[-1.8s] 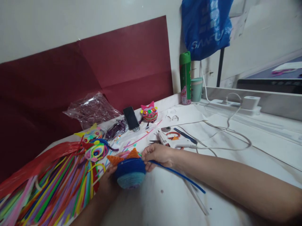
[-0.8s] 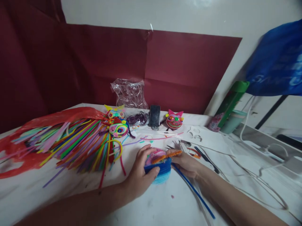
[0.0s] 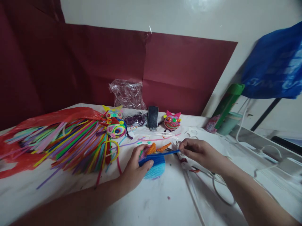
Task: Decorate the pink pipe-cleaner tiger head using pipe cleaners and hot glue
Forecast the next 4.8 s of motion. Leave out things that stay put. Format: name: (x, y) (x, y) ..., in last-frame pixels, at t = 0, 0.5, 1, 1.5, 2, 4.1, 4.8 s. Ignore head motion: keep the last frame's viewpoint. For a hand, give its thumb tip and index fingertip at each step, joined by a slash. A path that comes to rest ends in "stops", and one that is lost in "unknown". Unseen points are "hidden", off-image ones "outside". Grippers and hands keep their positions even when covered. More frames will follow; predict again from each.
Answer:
dark blue pipe cleaner: (176, 152) (176, 151) (165, 162) (205, 175) (205, 176) hidden hidden
left hand: (150, 160)/(147, 145) (147, 159)/(149, 147) (149, 161)/(152, 149) (151, 167)/(155, 150) (149, 157)/(152, 148) (147, 156)/(147, 147) (147, 157)/(148, 147)
right hand: (180, 151)/(181, 154) (182, 152)/(180, 153) (162, 163)/(160, 162) (166, 163)/(160, 166) (164, 160)/(161, 160) (164, 154)/(170, 158) (163, 153)/(171, 160)

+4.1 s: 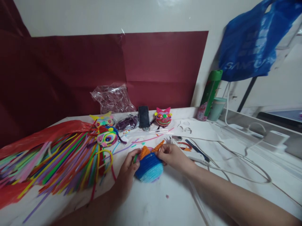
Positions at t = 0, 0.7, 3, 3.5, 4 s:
dark blue pipe cleaner: hidden hidden (108, 211) (105, 202) (105, 202)
white hot glue gun: (173, 143) (173, 143) (173, 143) (178, 152) (191, 140)
left hand: (138, 160)/(139, 151) (139, 162)/(140, 150) (142, 170)/(140, 176) (141, 170)/(139, 145) (147, 173)/(141, 149)
right hand: (156, 154)/(162, 157) (154, 154)/(163, 159) (187, 149)/(183, 149) (190, 158)/(181, 150) (192, 148)/(189, 145)

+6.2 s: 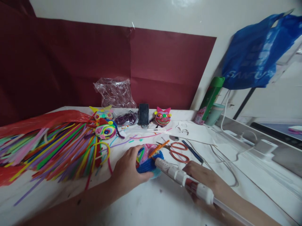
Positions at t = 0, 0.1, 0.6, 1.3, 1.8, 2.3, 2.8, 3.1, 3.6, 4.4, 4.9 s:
pink and blue pipe-cleaner tiger head with orange ears: (149, 159) (149, 159) (149, 160) (149, 160) (150, 160) (150, 160) (149, 160) (149, 160) (148, 159) (146, 156) (157, 151)
dark blue pipe cleaner: (92, 210) (92, 210) (92, 210) (92, 210) (92, 210) (92, 210) (92, 210) (92, 210) (92, 210) (92, 210) (136, 187)
white hot glue gun: hidden (184, 179) (185, 178) (185, 177) (183, 184) (185, 180) (187, 176) (186, 178) (189, 175) (166, 145) (169, 140)
left hand: (148, 172)/(144, 147) (148, 172)/(144, 147) (148, 171)/(143, 147) (148, 172)/(144, 147) (148, 171)/(144, 147) (149, 172)/(145, 147) (148, 172)/(144, 147) (148, 172)/(144, 147) (147, 170)/(142, 147) (142, 164)/(139, 143) (136, 158)/(145, 166)

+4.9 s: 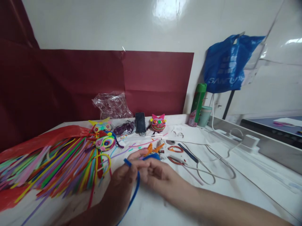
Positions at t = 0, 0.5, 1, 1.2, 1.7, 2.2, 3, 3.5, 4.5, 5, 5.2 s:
pink and blue pipe-cleaner tiger head with orange ears: (152, 155) (149, 161) (154, 162) (154, 162) (154, 162) (153, 163) (154, 165) (154, 165) (151, 164) stops
dark blue pipe cleaner: (136, 188) (167, 151) (162, 159) (202, 164) (200, 166) (200, 167) (201, 167) (210, 175) hidden hidden hidden
left hand: (134, 163)/(143, 169) (151, 167)/(140, 144) (156, 173)/(150, 150) (157, 174)/(151, 151) (157, 174)/(151, 151) (156, 171)/(151, 150) (147, 161)/(149, 148) (147, 160)/(147, 150) (143, 158)/(145, 149) stops
right hand: (143, 175)/(138, 172) (170, 149)/(170, 153) (162, 158)/(160, 161) (162, 161)/(160, 164) (162, 161)/(161, 166) (161, 162)/(160, 166) (161, 160)/(159, 162) (162, 158)/(161, 160) (157, 157)/(164, 160) stops

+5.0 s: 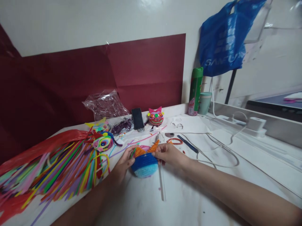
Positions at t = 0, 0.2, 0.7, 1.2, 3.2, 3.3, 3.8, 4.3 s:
pink and blue pipe-cleaner tiger head with orange ears: (144, 162) (144, 162) (144, 163) (142, 165) (139, 165) (141, 164) (138, 165) (138, 163)
left hand: (135, 157)/(138, 146) (135, 157)/(137, 147) (133, 159)/(136, 148) (137, 161)/(135, 149) (136, 165)/(134, 148) (137, 167)/(134, 148) (138, 163)/(132, 150) (137, 163)/(132, 151)
right hand: (149, 154)/(158, 156) (150, 154)/(158, 157) (149, 154)/(158, 157) (147, 157)/(157, 159) (149, 161)/(157, 163) (149, 160)/(157, 162) (147, 164)/(154, 167) (153, 167)/(151, 168)

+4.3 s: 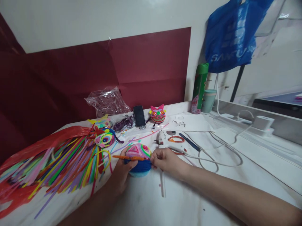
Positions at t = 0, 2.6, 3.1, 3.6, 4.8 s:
pink and blue pipe-cleaner tiger head with orange ears: (139, 159) (122, 149) (122, 150) (126, 151) (142, 134)
dark blue pipe cleaner: hidden (149, 158) (149, 169) (148, 174) (181, 159)
red-handled scissors: (174, 140) (169, 143) (163, 144) (167, 143) (159, 145)
left hand: (138, 160)/(133, 148) (120, 146)/(116, 143) (121, 145)/(118, 143) (119, 147)/(118, 143) (140, 132)/(133, 128)
right hand: (154, 164)/(152, 164) (171, 149)/(171, 144) (164, 150)/(165, 150) (171, 145)/(168, 141) (158, 146)/(156, 137)

